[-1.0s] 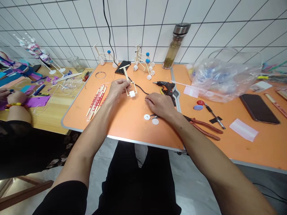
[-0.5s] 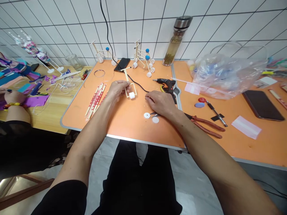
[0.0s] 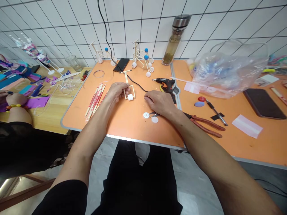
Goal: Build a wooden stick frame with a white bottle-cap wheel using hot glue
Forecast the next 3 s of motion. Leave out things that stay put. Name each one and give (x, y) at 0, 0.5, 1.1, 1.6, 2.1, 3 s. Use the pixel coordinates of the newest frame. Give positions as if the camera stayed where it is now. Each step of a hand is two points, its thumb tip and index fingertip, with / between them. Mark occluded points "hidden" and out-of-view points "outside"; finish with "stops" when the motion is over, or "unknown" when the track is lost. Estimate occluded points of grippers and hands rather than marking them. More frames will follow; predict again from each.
wooden stick frame with white bottle-cap wheel: (129, 89) (128, 89) (130, 94) (129, 97) stops
left hand: (130, 84)/(128, 86) (130, 84)/(128, 86) (130, 89)/(129, 93) (128, 95)/(125, 97) unknown
right hand: (147, 97)/(145, 98) (147, 97)/(145, 98) (147, 97)/(145, 99) (147, 97)/(145, 99) (148, 96)/(146, 97) (156, 91)/(152, 93)

